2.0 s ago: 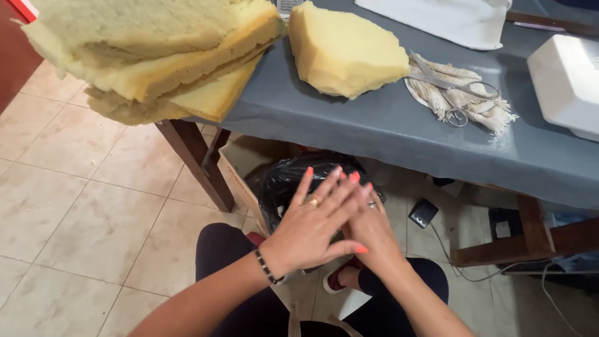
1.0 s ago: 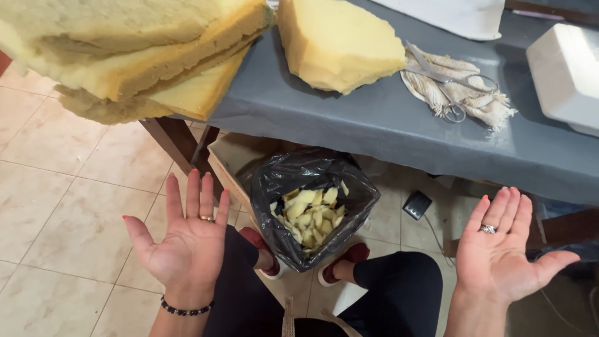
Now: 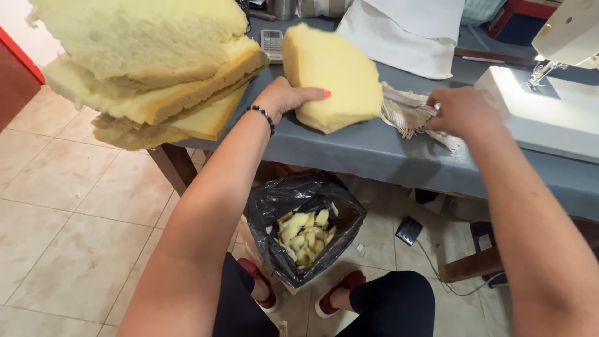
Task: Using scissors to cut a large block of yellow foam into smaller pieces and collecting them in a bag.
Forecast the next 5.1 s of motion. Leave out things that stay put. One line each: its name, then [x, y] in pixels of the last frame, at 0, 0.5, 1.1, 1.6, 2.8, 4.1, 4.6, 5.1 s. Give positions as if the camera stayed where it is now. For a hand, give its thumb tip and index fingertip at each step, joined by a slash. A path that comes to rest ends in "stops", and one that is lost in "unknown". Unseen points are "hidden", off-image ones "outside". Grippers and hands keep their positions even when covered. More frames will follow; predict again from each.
yellow foam block: [332, 79] [306, 117] [260, 232] [252, 237] [268, 249] [261, 249] [265, 250] [266, 247]
metal scissors: [423, 106] [444, 119] [333, 271] [313, 262] [319, 257] [320, 255] [324, 267] [319, 262]
left hand: [329, 95]/[305, 88] [292, 163]/[282, 118] [251, 257]/[247, 232] [254, 260]/[236, 242] [264, 266]/[251, 245] [245, 244]/[249, 215] [247, 248]/[256, 224] [253, 241]/[258, 225]
right hand: [430, 124]/[431, 109] [440, 137]/[448, 128] [329, 300]/[331, 289] [301, 291]/[318, 289] [308, 285]/[324, 286] [312, 285]/[329, 285] [317, 304]/[331, 284] [308, 287]/[324, 289]

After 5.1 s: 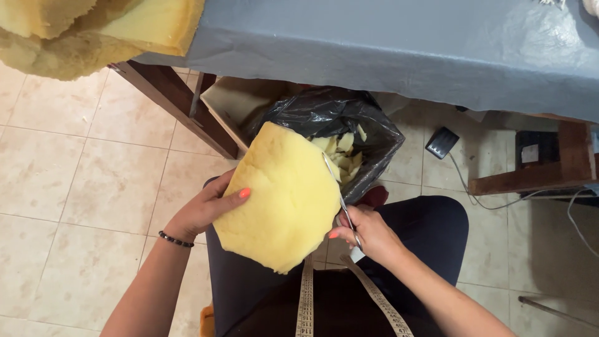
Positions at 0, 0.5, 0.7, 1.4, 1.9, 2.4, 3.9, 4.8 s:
yellow foam block: [278, 198] [272, 198] [279, 204] [280, 204] [280, 163] [268, 174] [267, 190] [260, 188]
metal scissors: [343, 204] [348, 202] [349, 200] [369, 173] [375, 165] [371, 152] [339, 202] [352, 200]
left hand: [260, 192]/[266, 167] [254, 191]/[258, 158] [262, 202]/[266, 163] [261, 221]/[261, 156] [278, 201]/[299, 199] [247, 200]/[246, 183] [249, 219]/[253, 194] [242, 219]/[245, 192]
right hand: [330, 230]/[348, 229] [340, 234]/[354, 226] [339, 235]/[356, 217] [351, 211]/[357, 194] [337, 186]/[346, 181] [341, 187]/[348, 162] [331, 229]/[337, 228] [348, 229]/[352, 227]

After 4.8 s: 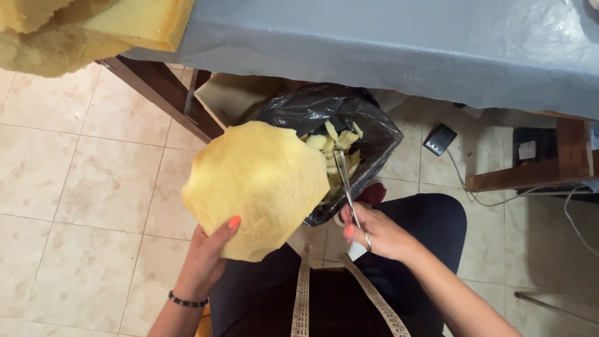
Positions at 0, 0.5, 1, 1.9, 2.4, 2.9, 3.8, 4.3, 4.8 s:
yellow foam block: [256, 188] [262, 190] [253, 191] [257, 192] [262, 193] [261, 196] [268, 199] [276, 207] [268, 209]
metal scissors: [350, 199] [338, 198] [344, 200] [341, 202] [336, 203] [343, 201] [340, 200] [342, 200] [350, 203]
left hand: [238, 220]/[241, 193] [245, 224]/[247, 193] [230, 221]/[239, 196] [235, 212]/[238, 199] [245, 213]/[246, 201] [241, 213]/[241, 203] [248, 214]/[251, 203] [256, 220]/[261, 211] [246, 219]/[254, 206]
right hand: [346, 230]/[350, 227] [325, 234]/[346, 225] [342, 232]/[346, 226] [336, 236]/[342, 225] [324, 230]/[343, 227] [335, 229]/[342, 230] [331, 231]/[342, 231] [332, 235]/[353, 223] [345, 239]/[354, 220]

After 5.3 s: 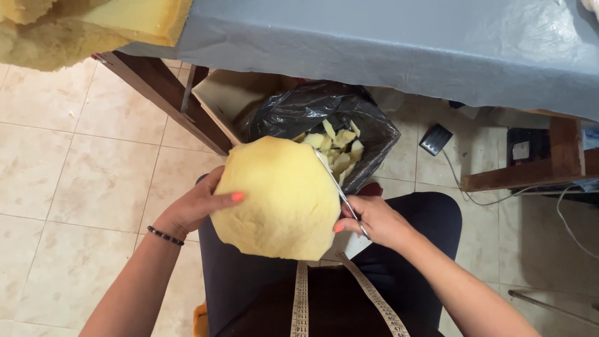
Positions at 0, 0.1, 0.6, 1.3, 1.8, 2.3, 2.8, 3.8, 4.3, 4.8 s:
yellow foam block: [276, 198] [274, 198] [262, 196] [267, 201] [265, 196] [274, 199] [275, 196] [262, 192] [275, 195] [270, 191]
metal scissors: [342, 194] [340, 196] [348, 203] [338, 195] [350, 197] [340, 184] [342, 183] [350, 204] [338, 199] [346, 198]
left hand: [245, 197]/[247, 171] [239, 184]/[241, 169] [240, 174]/[238, 153] [254, 171]/[253, 154] [254, 166]/[254, 146] [271, 166]/[269, 149] [279, 162]/[277, 143] [258, 161]/[265, 137] [273, 165]/[276, 141] [268, 161]/[274, 139]
right hand: [336, 227]/[351, 221] [332, 228]/[348, 223] [340, 237]/[351, 217] [326, 226]/[345, 225] [342, 235]/[359, 216] [327, 214]/[347, 213] [327, 221]/[355, 197] [339, 238]/[350, 217] [323, 227]/[339, 225] [342, 230]/[354, 216]

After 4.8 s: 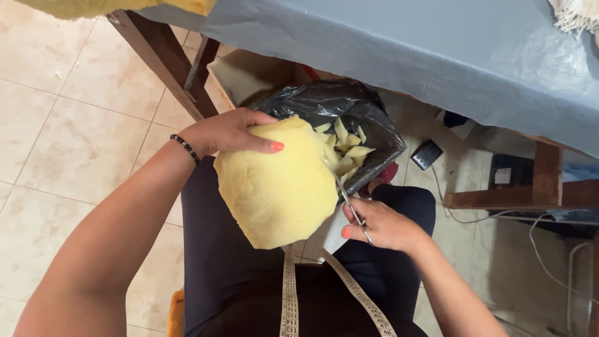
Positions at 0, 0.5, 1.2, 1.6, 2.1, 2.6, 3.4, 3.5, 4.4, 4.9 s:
yellow foam block: [277, 183] [285, 190] [279, 187] [278, 189] [282, 148] [310, 160] [266, 181] [265, 181] [269, 182] [261, 178]
metal scissors: [346, 199] [342, 183] [352, 190] [340, 187] [388, 188] [372, 169] [335, 203] [334, 196] [334, 205] [345, 198]
left hand: [281, 152]/[286, 131] [299, 169]/[305, 147] [305, 178]/[313, 160] [305, 170]/[305, 157] [258, 151]/[265, 104] [310, 240]/[296, 199] [252, 190]/[245, 170] [252, 193]/[240, 170] [260, 190]/[251, 176] [249, 188]/[240, 175]
right hand: [339, 231]/[352, 218] [329, 212]/[350, 211] [341, 225]/[355, 203] [328, 217]/[346, 217] [381, 218]/[369, 215] [334, 196]/[333, 178] [323, 245]/[340, 222] [322, 237]/[345, 224] [322, 237]/[333, 229] [334, 226]/[341, 223]

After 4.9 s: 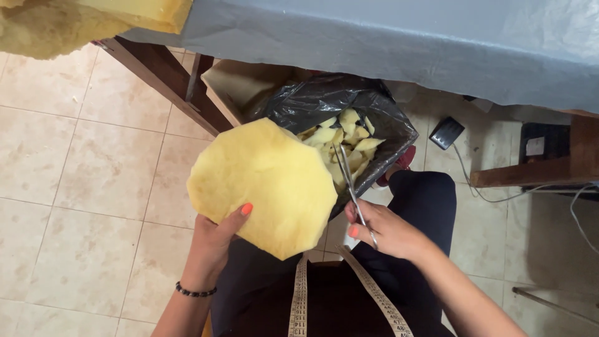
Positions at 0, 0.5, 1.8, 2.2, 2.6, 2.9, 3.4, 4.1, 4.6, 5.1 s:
metal scissors: [354, 197] [341, 193] [353, 200] [339, 203] [345, 195] [340, 206] [334, 200] [339, 196] stops
left hand: [250, 199]/[241, 186] [264, 213]/[248, 181] [247, 200]/[241, 184] [257, 210]/[238, 179] [254, 193]/[238, 174] [253, 192]/[242, 179] [255, 192]/[246, 182] [270, 216]/[252, 188] [276, 219]/[251, 188] [266, 205]/[253, 185]
right hand: [344, 227]/[352, 221] [328, 228]/[349, 223] [343, 234]/[350, 223] [326, 241]/[348, 223] [333, 228]/[349, 228] [335, 240]/[337, 231] [320, 228]/[332, 232] [322, 232]/[350, 224] [328, 234]/[358, 216] [331, 225]/[345, 227]

